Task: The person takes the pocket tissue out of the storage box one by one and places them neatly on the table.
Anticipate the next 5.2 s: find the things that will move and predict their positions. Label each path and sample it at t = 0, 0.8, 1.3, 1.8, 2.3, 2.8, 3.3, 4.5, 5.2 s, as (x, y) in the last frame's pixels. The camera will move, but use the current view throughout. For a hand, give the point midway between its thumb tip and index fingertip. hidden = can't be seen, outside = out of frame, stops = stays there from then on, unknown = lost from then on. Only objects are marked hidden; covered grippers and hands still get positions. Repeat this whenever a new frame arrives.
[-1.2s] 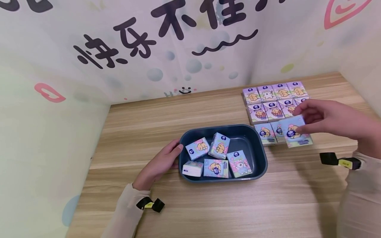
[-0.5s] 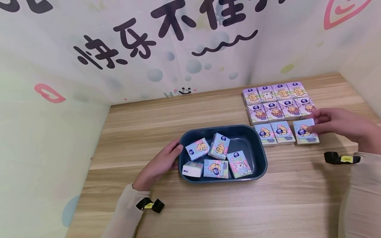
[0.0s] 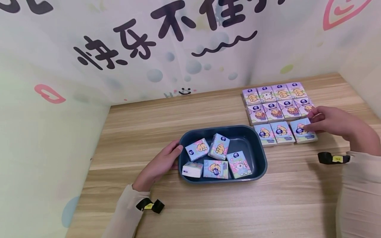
blue and pink tissue pack with white cartoon animal: (239, 165) (239, 165) (239, 165) (239, 165) (239, 165) (239, 166) (240, 168) (269, 141) (316, 126)
right hand: (306, 124) (305, 125) (295, 121) (254, 136) (230, 149) (230, 160) (233, 163) (265, 133) (310, 117)

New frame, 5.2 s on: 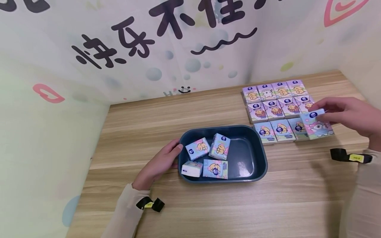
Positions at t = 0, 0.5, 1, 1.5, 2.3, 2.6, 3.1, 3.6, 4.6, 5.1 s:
blue tissue pack with yellow cartoon bear: (220, 147) (220, 147) (220, 147) (220, 147) (220, 147) (220, 147) (220, 147) (218, 151) (216, 150) (234, 139)
right hand: (311, 115) (322, 116) (323, 116) unknown

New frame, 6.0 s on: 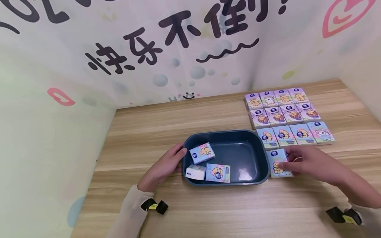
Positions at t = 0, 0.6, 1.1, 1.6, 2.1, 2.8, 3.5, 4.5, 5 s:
blue tissue pack with cartoon bear and central logo: (218, 173) (218, 173) (218, 173) (218, 173) (217, 174) (218, 175) (240, 158) (297, 159) (294, 157)
right hand: (280, 163) (275, 161) (274, 149) (238, 141) (214, 168) (213, 170) (234, 150) (299, 153) (298, 153)

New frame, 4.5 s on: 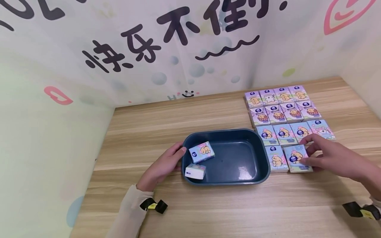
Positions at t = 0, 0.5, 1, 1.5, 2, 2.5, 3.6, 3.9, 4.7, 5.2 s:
blue tissue pack with yellow bear and white side: (195, 172) (195, 172) (195, 172) (195, 172) (195, 172) (195, 172) (220, 158) (235, 150) (299, 148) (323, 156)
right hand: (299, 152) (298, 152) (284, 141) (231, 142) (203, 160) (195, 172) (214, 162) (228, 150) (294, 140) (322, 149)

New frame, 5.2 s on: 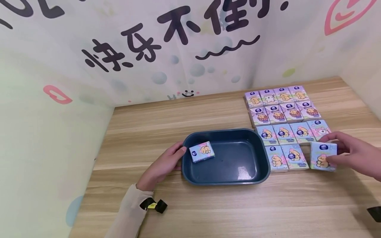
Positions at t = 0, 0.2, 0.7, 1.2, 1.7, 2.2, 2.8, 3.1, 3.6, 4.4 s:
blue tissue pack with yellow bear and white side: (323, 156) (322, 158) (315, 155) stops
blue tissue pack with yellow cartoon bear: (202, 151) (202, 151) (202, 151) (202, 151) (202, 151) (202, 151) (198, 156) (200, 158) (211, 156) (255, 146)
right hand: (321, 149) (321, 151) (318, 150) (307, 140) (259, 129) (219, 137) (197, 151) (197, 151) (208, 153) (258, 141)

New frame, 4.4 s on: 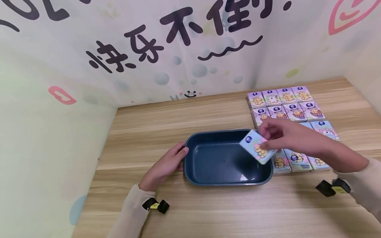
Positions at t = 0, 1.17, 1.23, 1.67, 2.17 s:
blue tissue pack with yellow cartoon bear: (258, 147) hidden hidden hidden (338, 155)

